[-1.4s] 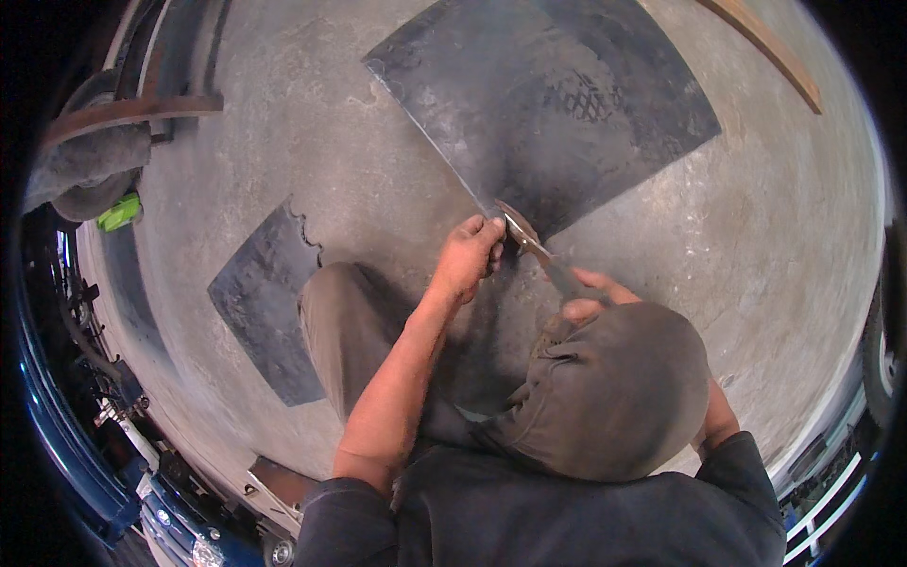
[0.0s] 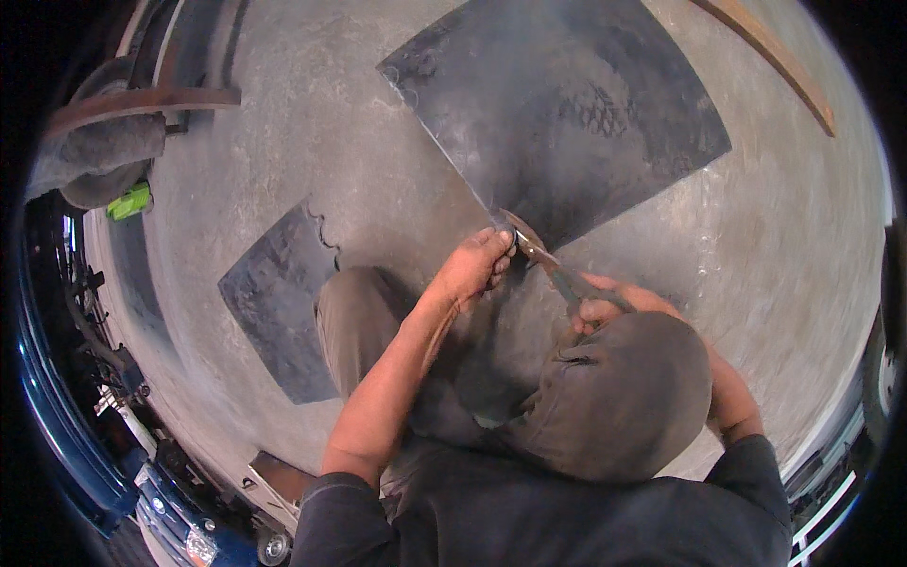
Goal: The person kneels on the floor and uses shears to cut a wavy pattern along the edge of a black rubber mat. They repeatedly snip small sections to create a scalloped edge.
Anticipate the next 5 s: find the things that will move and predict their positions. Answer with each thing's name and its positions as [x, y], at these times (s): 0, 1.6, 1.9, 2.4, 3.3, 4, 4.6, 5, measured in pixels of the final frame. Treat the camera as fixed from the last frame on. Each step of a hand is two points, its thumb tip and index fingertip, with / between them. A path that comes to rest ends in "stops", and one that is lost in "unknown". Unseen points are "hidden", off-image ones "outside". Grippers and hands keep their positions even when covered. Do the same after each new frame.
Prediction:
metal shears: [553, 265] [580, 222] [612, 276] [652, 293] [634, 303] [627, 299] stops
large dark square mat: [557, 105] [560, 110] [559, 128] [559, 128] [608, 104] [615, 113] stops
small dark semicircular offcut: hidden [501, 246] [514, 309] [498, 302] [473, 290] stops
left hand: [510, 234]/[511, 250] [525, 257]/[524, 270] [530, 310]/[521, 318] [492, 246]/[483, 243] [602, 224]/[595, 228] [624, 233]/[616, 232] stops
right hand: [584, 314]/[569, 286] [632, 244]/[601, 219] [660, 285]/[637, 267] [666, 396]/[663, 368] [630, 356]/[620, 331] [618, 342]/[612, 316] [618, 344]/[619, 314] [609, 347]/[617, 314]

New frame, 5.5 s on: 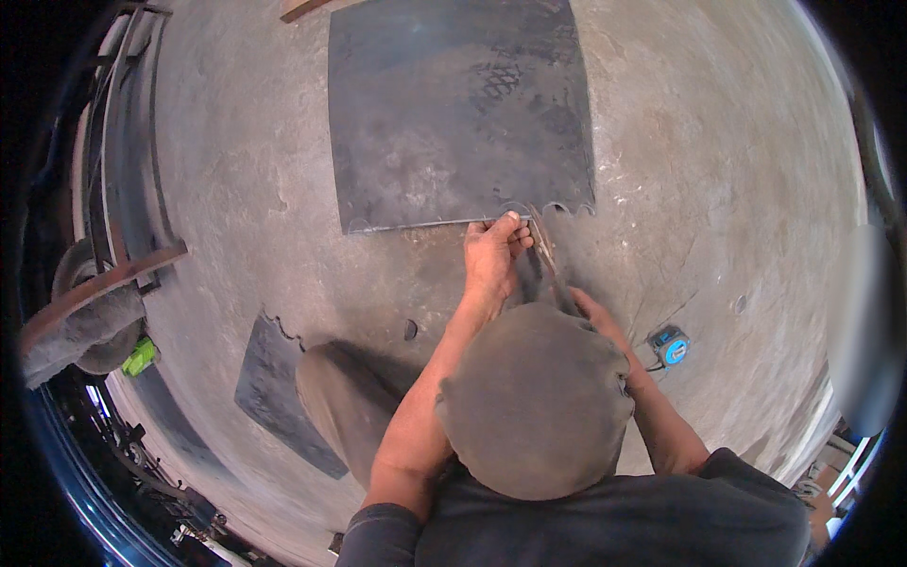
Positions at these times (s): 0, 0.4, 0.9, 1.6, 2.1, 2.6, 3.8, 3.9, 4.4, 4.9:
metal shears: [551, 266] [548, 257] [550, 265] [537, 265] [528, 265] [513, 272] [504, 264] [496, 272] [486, 271] [475, 271]
large dark square mat: [462, 108] [458, 106] [452, 113] [442, 116] [437, 121] [431, 127] [430, 131] [429, 127] [446, 125] [451, 120]
left hand: [512, 213]/[505, 216] [508, 213]/[499, 220] [495, 227]/[490, 230] [488, 231]/[490, 244] [476, 234]/[476, 247] [467, 242]/[468, 252] [369, 236]/[377, 231] [353, 232]/[360, 224] [350, 207]/[356, 200] [436, 224]/[448, 237]
right hand: [556, 319]/[555, 290] [560, 316]/[556, 278] [564, 319]/[556, 284] [563, 315]/[550, 285] [556, 300]/[541, 287] [559, 306]/[545, 286] [531, 302]/[517, 278] [525, 310]/[511, 285] [501, 320]/[496, 289] [481, 317]/[481, 291]

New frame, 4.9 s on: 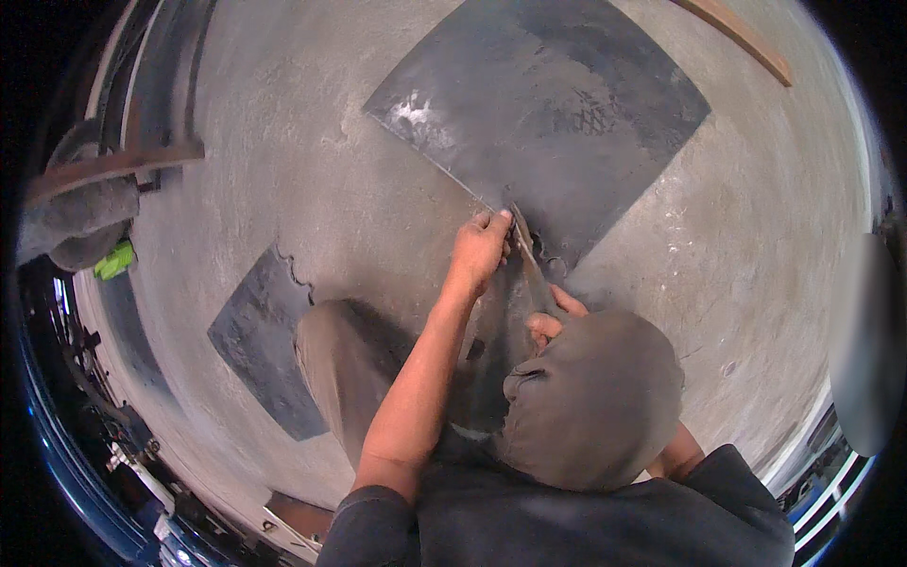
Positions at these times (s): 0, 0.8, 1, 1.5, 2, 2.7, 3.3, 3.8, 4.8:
metal shears: [533, 269] [528, 264] [537, 259] [551, 254] [542, 259] [572, 247] [548, 252] [571, 228] [560, 219]
large dark square mat: [543, 115] [554, 115] [554, 113] [547, 111] [549, 112] [543, 114] [536, 111] [534, 111] [521, 113]
right hand: [531, 318]/[529, 290] [524, 314]/[518, 281] [543, 313]/[535, 284] [571, 302]/[555, 276] [554, 302]/[545, 279] [598, 282]/[576, 268] [567, 291]/[555, 276] [598, 257]/[575, 244] [595, 250]/[568, 222]

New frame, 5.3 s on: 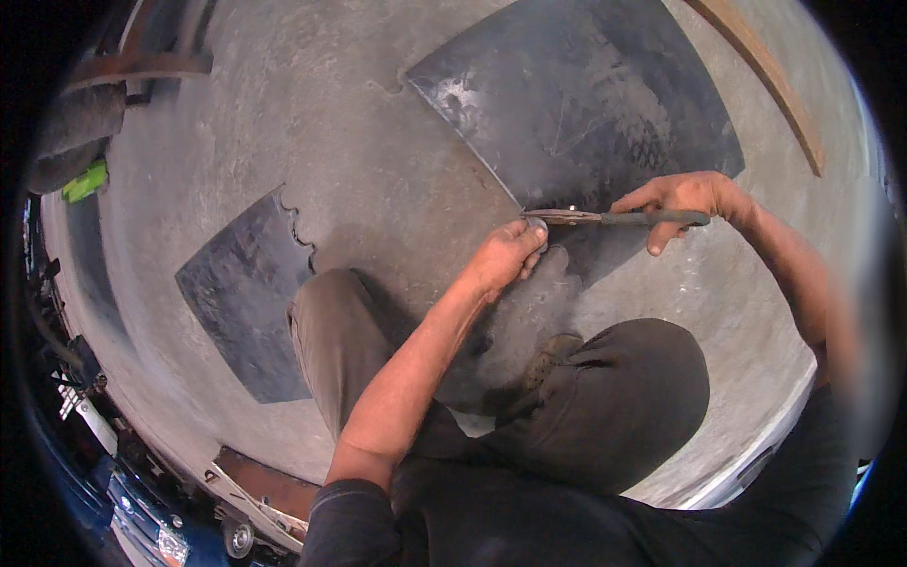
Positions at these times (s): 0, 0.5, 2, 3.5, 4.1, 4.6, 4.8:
metal shears: [609, 218] [631, 213] [621, 326] [599, 284] [596, 284] [606, 284] [612, 283]
large dark square mat: [585, 120] [585, 121] [665, 149] [667, 143] [669, 143] [664, 141] [673, 145]
small dark semicircular offcut: [539, 227] [537, 262] hidden [493, 277] stops
left hand: [547, 231]/[544, 246] [544, 270]/[533, 279] [581, 207]/[583, 213] [610, 225]/[599, 223] [613, 225]/[600, 222] [612, 221]/[596, 215] [619, 223]/[603, 218]
right hand: [663, 258]/[623, 216] [683, 227]/[665, 194] [608, 371]/[599, 356] [587, 323]/[569, 304] [570, 322]/[566, 310] [594, 327]/[583, 309] [600, 323]/[590, 305]

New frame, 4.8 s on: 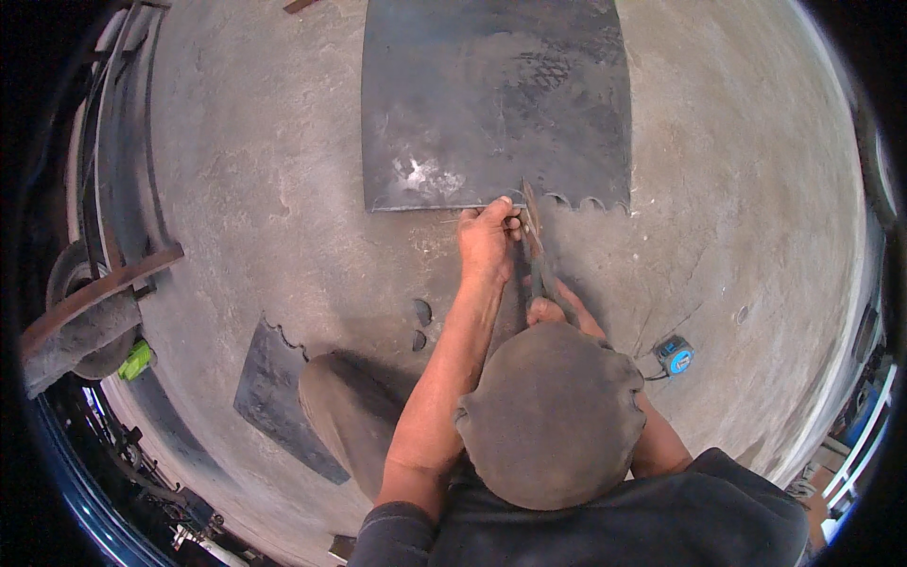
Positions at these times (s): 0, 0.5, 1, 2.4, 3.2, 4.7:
metal shears: [539, 255] [547, 256] [516, 290] [512, 275] [513, 264] [452, 297]
large dark square mat: [496, 94] [489, 95] [469, 130] [450, 127] [450, 126] [409, 168]
left hand: [505, 198]/[494, 203] [502, 199]/[499, 204] [471, 246]/[473, 254] [454, 230]/[462, 242] [455, 228]/[459, 247] [396, 272]/[405, 283]
right hand: [537, 302]/[538, 287] [549, 306]/[545, 285] [533, 340]/[525, 323] [526, 321]/[515, 306] [533, 303]/[523, 286] [479, 338]/[471, 326]

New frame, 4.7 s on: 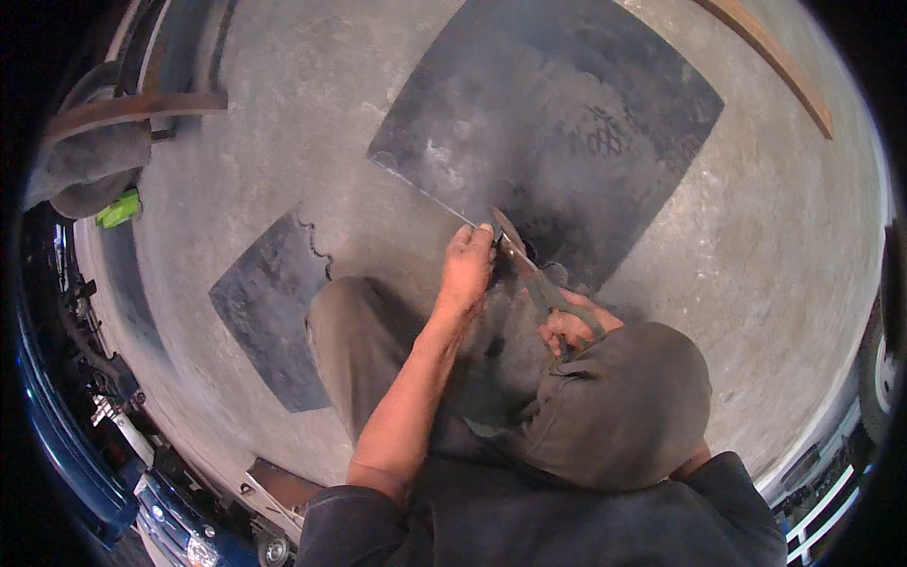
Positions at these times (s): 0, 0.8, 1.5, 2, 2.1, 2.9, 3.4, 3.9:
metal shears: [533, 275] [540, 275] [544, 261] [533, 278] [527, 278] [555, 272] [565, 255] [578, 250]
large dark square mat: [548, 133] [539, 132] [535, 133] [543, 136] [547, 136] [635, 170] [636, 163] [634, 161]
left hand: [483, 225]/[487, 240] [487, 226]/[493, 238] [491, 226]/[492, 238] [413, 191]/[417, 185] [407, 184]/[403, 177] [540, 208]/[530, 225] stops
right hand: [548, 327]/[535, 310] [554, 321]/[544, 297] [572, 309]/[556, 283] [551, 332]/[536, 296] [537, 335]/[522, 298] [541, 316]/[537, 284] [557, 300]/[545, 280] [595, 300]/[570, 273]

